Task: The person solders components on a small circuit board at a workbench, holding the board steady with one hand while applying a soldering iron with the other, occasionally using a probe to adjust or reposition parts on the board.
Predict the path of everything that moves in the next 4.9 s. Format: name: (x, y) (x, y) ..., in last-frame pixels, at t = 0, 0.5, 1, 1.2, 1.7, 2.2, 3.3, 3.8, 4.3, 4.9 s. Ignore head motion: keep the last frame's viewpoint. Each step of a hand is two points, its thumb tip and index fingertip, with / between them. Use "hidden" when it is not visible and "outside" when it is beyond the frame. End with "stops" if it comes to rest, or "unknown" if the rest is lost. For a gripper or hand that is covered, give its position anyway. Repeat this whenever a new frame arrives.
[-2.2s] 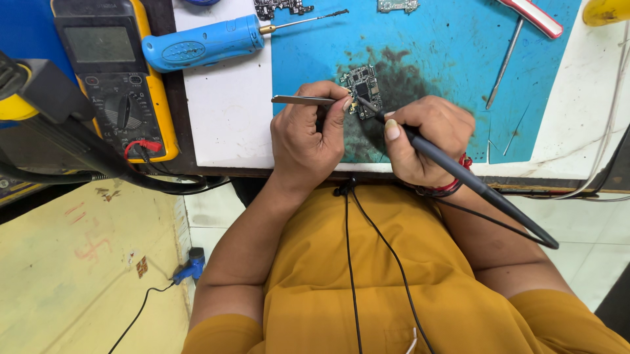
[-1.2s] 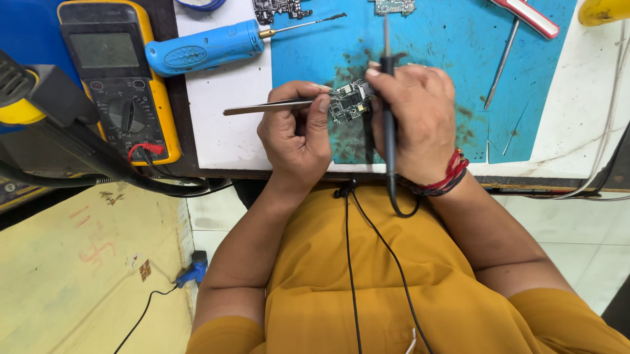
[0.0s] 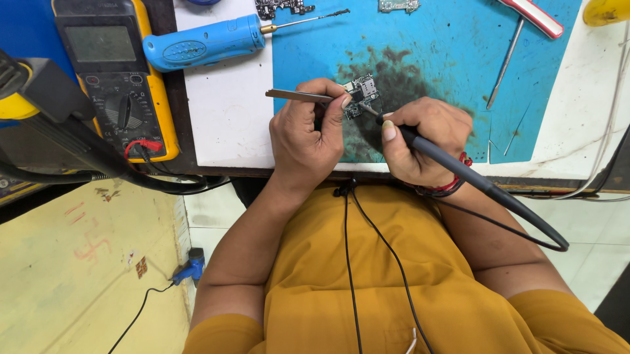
dark grey soldering iron: (445, 160) (444, 161) (444, 161) (444, 161) (447, 161) (448, 162) (450, 162) (394, 138) (401, 131) (438, 162)
metal tweezers: (309, 97) (309, 97) (309, 96) (308, 96) (308, 97) (308, 97) (308, 97) (292, 99) (289, 102) (301, 103)
left hand: (346, 94)/(337, 89) (346, 94)/(337, 91) (345, 93)/(338, 90) (345, 94)/(336, 91) (345, 94)/(336, 91) (346, 94)/(337, 91) (346, 94)/(337, 91) (333, 96)/(326, 89) (334, 99)/(326, 93) (337, 94)/(330, 90)
right hand: (388, 118)/(396, 122) (387, 119)/(396, 121) (389, 119)/(398, 121) (389, 119)/(398, 121) (391, 117)/(400, 120) (391, 117)/(400, 120) (396, 116)/(402, 117) (374, 106)/(371, 92) (367, 116)/(383, 72) (384, 116)/(393, 116)

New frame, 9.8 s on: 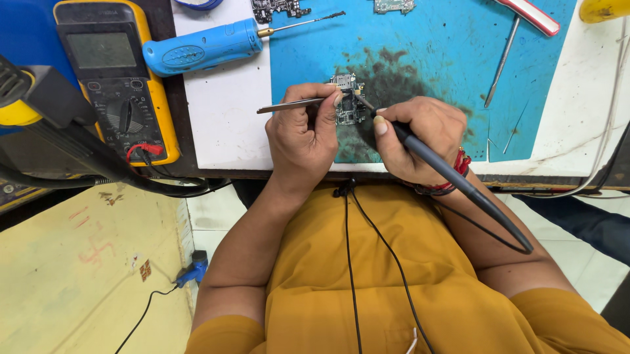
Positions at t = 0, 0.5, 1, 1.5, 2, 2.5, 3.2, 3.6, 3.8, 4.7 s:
dark grey soldering iron: (435, 161) (435, 161) (436, 162) (436, 162) (432, 161) (432, 160) (394, 125) (382, 122) (392, 119) (441, 163)
metal tweezers: (300, 102) (300, 102) (300, 103) (301, 103) (301, 103) (301, 103) (299, 102) (281, 110) (287, 129) (300, 107)
small circuit board with yellow LED: (346, 99) (346, 100) (346, 99) (347, 99) (347, 99) (347, 99) (347, 98) (347, 99) (351, 98) (353, 114)
left hand: (337, 93)/(330, 91) (337, 93)/(330, 91) (337, 93)/(330, 91) (337, 93)/(330, 91) (338, 94)/(331, 91) (338, 94)/(331, 91) (337, 93)/(328, 88) (322, 98)/(312, 89) (318, 111)/(310, 99) (337, 98)/(329, 94)
right hand: (380, 115)/(389, 117) (380, 115)/(390, 117) (380, 116)/(390, 118) (380, 116)/(391, 118) (379, 117)/(390, 117) (377, 116)/(388, 114) (362, 118)/(376, 82) (363, 120)/(361, 74) (368, 104)/(379, 70) (383, 124)/(395, 120)

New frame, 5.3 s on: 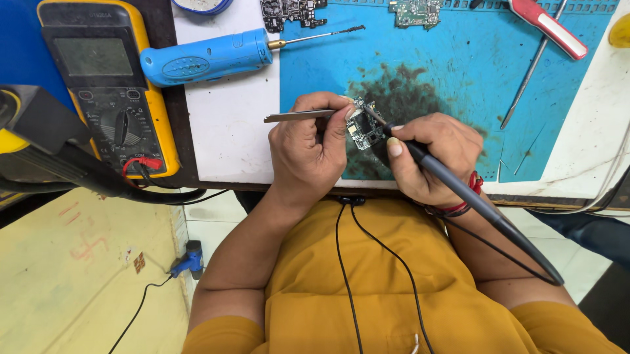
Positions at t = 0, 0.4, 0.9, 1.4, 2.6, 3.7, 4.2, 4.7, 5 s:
dark grey soldering iron: (448, 179) (449, 180) (446, 179) (445, 178) (394, 136) (405, 137) (466, 154) (460, 163) (456, 163)
metal tweezers: (308, 115) (308, 114) (305, 113) (306, 112) (195, 92) outside (290, 87) (305, 91) (307, 92)
small circuit board with yellow LED: (363, 124) (363, 123) (362, 123) (362, 123) (356, 105) (355, 108) stops
left hand: (348, 107)/(343, 102) (348, 105)/(341, 102) (346, 104)/(340, 101) (347, 105)/(341, 102) (245, 55)/(233, 39) outside (333, 83)/(325, 77) (346, 88)/(341, 84) (346, 87)/(341, 85)
right hand: (394, 135)/(406, 132) (394, 135)/(404, 133) (392, 135)/(403, 134) (390, 134)/(404, 134) (358, 127)/(379, 88) (371, 125)/(399, 90) (414, 113)/(420, 99) (404, 119)/(408, 118) (399, 118)/(402, 115)

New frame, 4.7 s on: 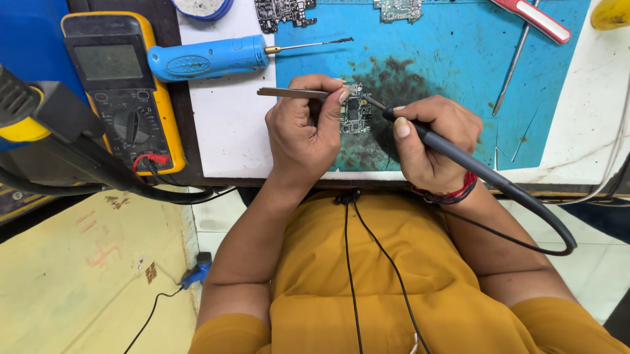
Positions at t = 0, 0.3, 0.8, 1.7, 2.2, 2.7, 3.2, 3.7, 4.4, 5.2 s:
dark grey soldering iron: (459, 156) (454, 156) (453, 156) (451, 157) (442, 158) (399, 123) (410, 116) (403, 116) (461, 161) (436, 138)
metal tweezers: (304, 93) (306, 94) (305, 93) (305, 93) (298, 92) (279, 89) (285, 87) (291, 92) (308, 90) (306, 85)
small circuit board with yellow LED: (352, 108) (354, 109) (354, 108) (354, 109) (353, 108) (365, 95) (375, 89) (371, 83) stops
left hand: (343, 88)/(337, 85) (343, 88)/(338, 86) (342, 87)/(337, 84) (344, 87)/(338, 84) (338, 86)/(332, 82) (323, 81)/(314, 77) (326, 80)/(317, 75) (334, 86)/(326, 81) (347, 89)/(341, 87) (347, 84)/(339, 79)
right hand: (400, 116)/(404, 115) (396, 115)/(399, 113) (397, 116)/(400, 115) (396, 115)/(401, 115) (399, 113)/(399, 101) (380, 114)/(379, 77) (371, 105)/(402, 61) (376, 110)/(388, 63) (411, 129)/(415, 121) (402, 112)/(420, 94)

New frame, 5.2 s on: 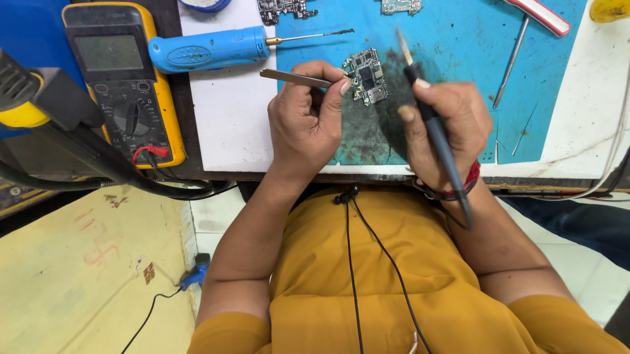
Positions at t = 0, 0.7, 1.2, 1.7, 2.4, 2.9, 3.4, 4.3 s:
dark grey soldering iron: (436, 133) (451, 165) (451, 166) (449, 164) (452, 167) (450, 165) (396, 111) (467, 153)
small circuit board with yellow LED: (366, 78) (367, 77) (367, 77) (366, 78) (366, 77) (366, 78) (365, 79) (361, 90)
right hand: (402, 108)/(420, 89) (402, 122)/(411, 126) (404, 123)/(412, 127) (402, 122)/(412, 126) (404, 123)/(412, 126) (404, 125)/(411, 128) (366, 111)/(384, 73) (418, 116)/(423, 108)

